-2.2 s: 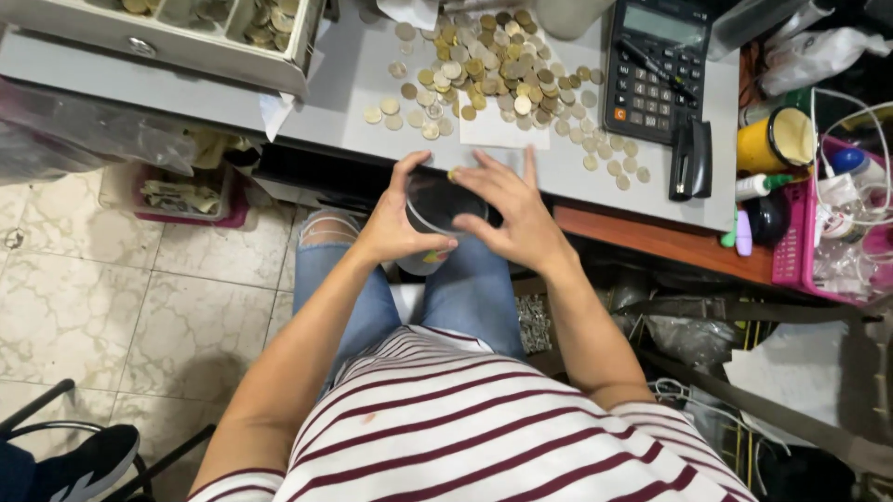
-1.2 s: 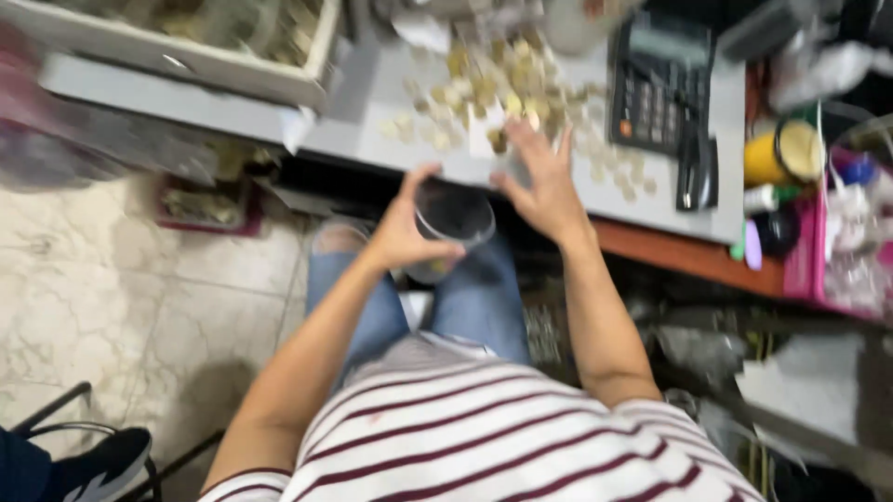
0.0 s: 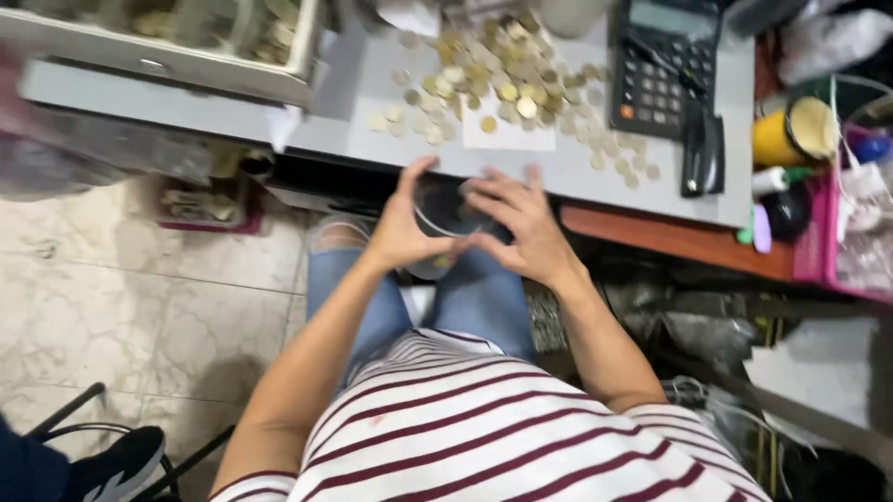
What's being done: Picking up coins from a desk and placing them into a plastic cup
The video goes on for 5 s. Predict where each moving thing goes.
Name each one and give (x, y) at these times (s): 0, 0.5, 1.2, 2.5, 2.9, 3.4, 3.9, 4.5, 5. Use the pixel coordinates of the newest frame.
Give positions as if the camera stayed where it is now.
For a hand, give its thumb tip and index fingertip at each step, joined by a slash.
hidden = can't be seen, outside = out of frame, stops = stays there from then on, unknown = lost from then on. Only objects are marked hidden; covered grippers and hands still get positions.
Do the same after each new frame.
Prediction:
left hand: (467, 246)/(433, 154) (462, 260)/(433, 168) (462, 259)/(434, 174) (460, 255)/(433, 163) (460, 258)/(435, 165) (460, 257)/(433, 165) (460, 258)/(434, 165) (458, 259)/(432, 172) (461, 259)/(435, 173)
right hand: (462, 244)/(466, 200) (465, 191)/(492, 131) (457, 231)/(463, 183) (453, 243)/(458, 183) (448, 221)/(460, 154) (468, 187)/(480, 154) (442, 206)/(450, 153) (460, 181)/(470, 121) (457, 217)/(465, 154)

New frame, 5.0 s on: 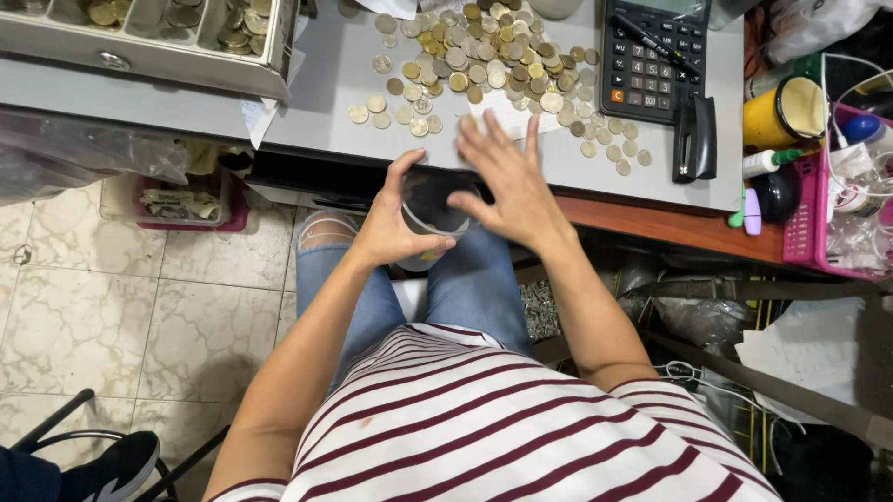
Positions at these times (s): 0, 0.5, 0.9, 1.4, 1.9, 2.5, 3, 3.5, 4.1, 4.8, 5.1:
right hand: (447, 201)/(453, 134) (439, 196)/(448, 130) (426, 164)/(441, 96) (456, 161)/(471, 114) (428, 219)/(423, 180) (443, 185)/(452, 126) (427, 151)/(445, 57) (448, 220)/(438, 194) (437, 135)/(454, 66) (436, 127)/(440, 89) (450, 229)/(447, 203)

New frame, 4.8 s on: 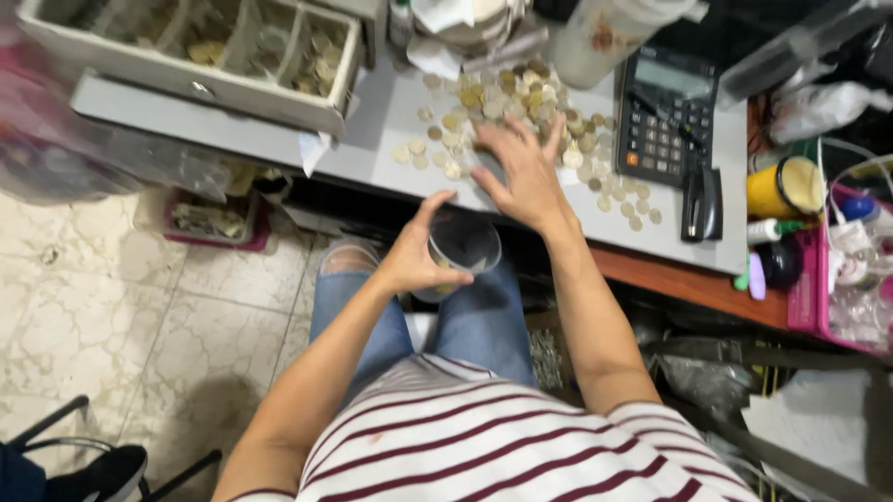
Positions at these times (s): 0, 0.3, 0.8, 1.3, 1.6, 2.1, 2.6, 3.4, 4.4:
right hand: (470, 170)/(476, 138) (475, 262)/(475, 238) (467, 142)/(498, 95) (484, 172)/(481, 142) (485, 173)/(479, 151) (511, 159)/(516, 138) (495, 159)/(495, 143) (529, 0)/outside outside

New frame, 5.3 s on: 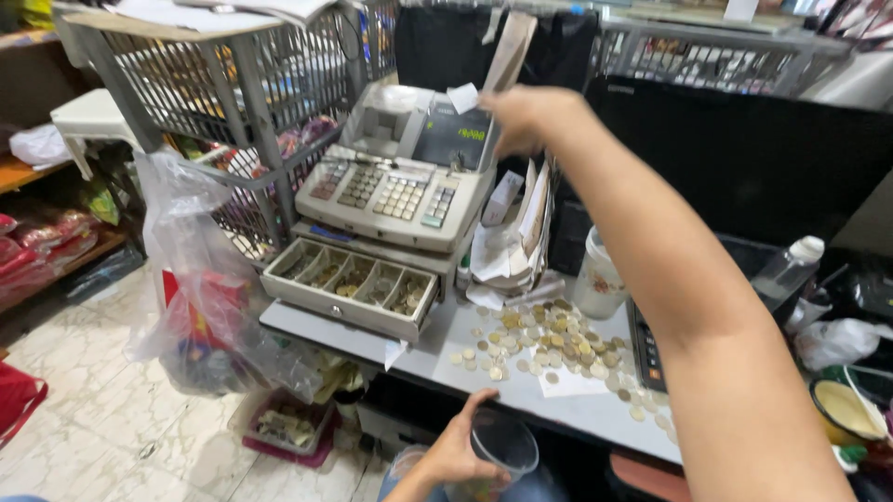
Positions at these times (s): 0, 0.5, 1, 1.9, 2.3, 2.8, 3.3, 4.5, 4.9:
clear plastic cup with colorful label: (498, 450) (500, 447) (500, 451) (475, 434) (466, 419) (546, 390) (604, 383) (598, 386) (597, 386)
bunch of gold coins: hidden hidden hidden (460, 439) (460, 430) (565, 445) (618, 428) (608, 424) (605, 420)
left hand: (506, 479)/(497, 393) (505, 475)/(499, 391) (504, 476)/(495, 400) (496, 493)/(461, 398) (489, 471)/(452, 388) (545, 400)/(514, 339) (535, 424)/(510, 349) (538, 438)/(523, 358) (528, 412)/(500, 339)
right hand: (488, 165)/(485, 115) (466, 214)/(458, 186) (546, 497)/(476, 435) (504, 407)/(503, 376) (490, 379)/(489, 353) (546, 469)/(591, 410) (609, 435)/(646, 396) (611, 434)/(636, 394) (610, 435)/(635, 392)

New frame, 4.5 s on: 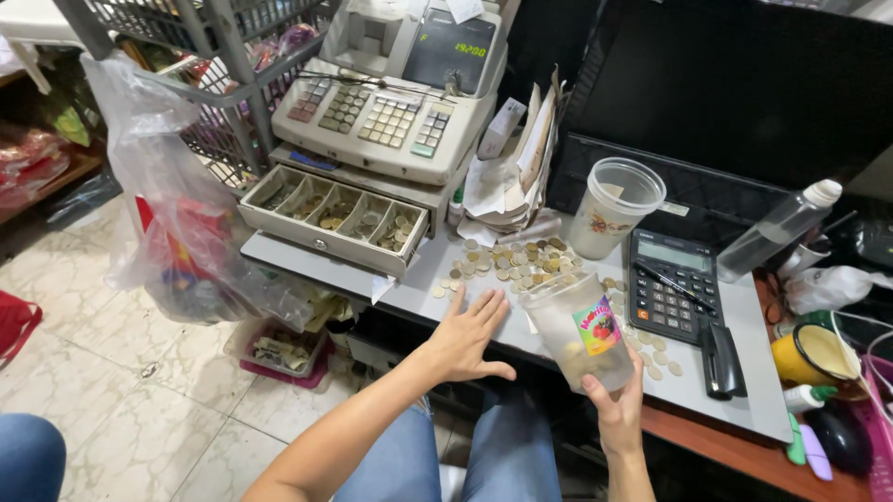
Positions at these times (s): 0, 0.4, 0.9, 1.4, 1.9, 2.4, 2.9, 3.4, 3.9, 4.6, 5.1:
clear plastic cup with colorful label: (579, 330) (578, 330) (576, 329) (575, 331) (575, 334) (579, 327) (580, 328) (566, 318) (547, 314) (591, 308) (528, 329)
bunch of gold coins: (585, 367) (584, 362) (583, 361) (580, 361) (578, 360) (576, 359) (583, 358) (578, 343) (527, 320) (504, 286) (504, 286)
left hand: (515, 378)/(506, 301) (507, 353)/(484, 281) (506, 346)/(484, 277) (511, 354)/(499, 283) (509, 350)/(488, 284) (503, 357)/(482, 296) (503, 357)/(478, 300) (494, 360)/(482, 294) (509, 362)/(491, 280) (511, 326)/(493, 272) (503, 386)/(477, 265)
right hand: (586, 378)/(616, 339) (586, 379)/(615, 337) (586, 378)/(614, 337) (584, 378)/(612, 336) (584, 374)/(612, 338) (594, 370)/(611, 337) (595, 372)/(614, 332) (578, 361)/(606, 328) (560, 351)/(595, 308) (611, 322)/(642, 296) (601, 362)/(558, 353)

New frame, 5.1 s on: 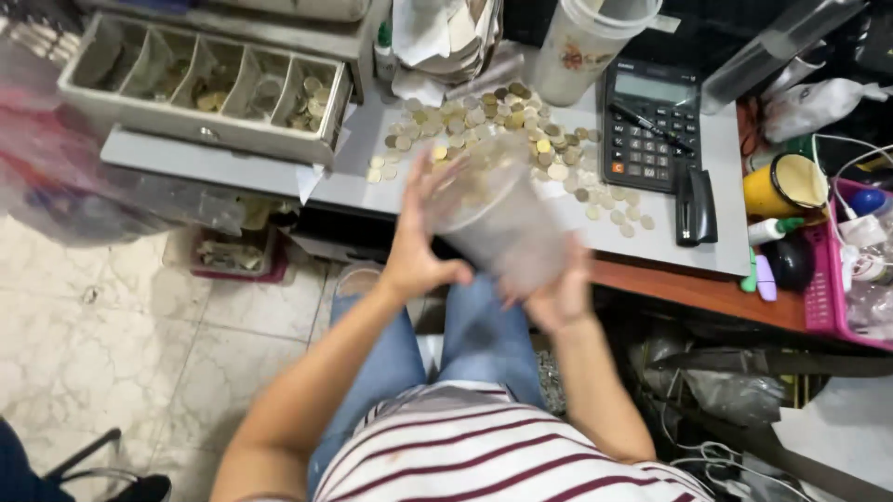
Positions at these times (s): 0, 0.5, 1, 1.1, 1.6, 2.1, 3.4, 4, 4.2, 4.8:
clear plastic cup with colorful label: (495, 216) (425, 278) (458, 274) stops
left hand: (474, 295)/(425, 147) (443, 319)/(401, 236) (471, 306)/(439, 212) stops
right hand: (577, 238)/(529, 232) (462, 267)/(495, 209) (469, 260)/(497, 197) (476, 257)/(508, 200) (481, 247)/(513, 202) (467, 283)/(484, 229) (476, 261)/(496, 203) (466, 253)/(487, 200) (481, 276)/(494, 233) (465, 299)/(466, 258)

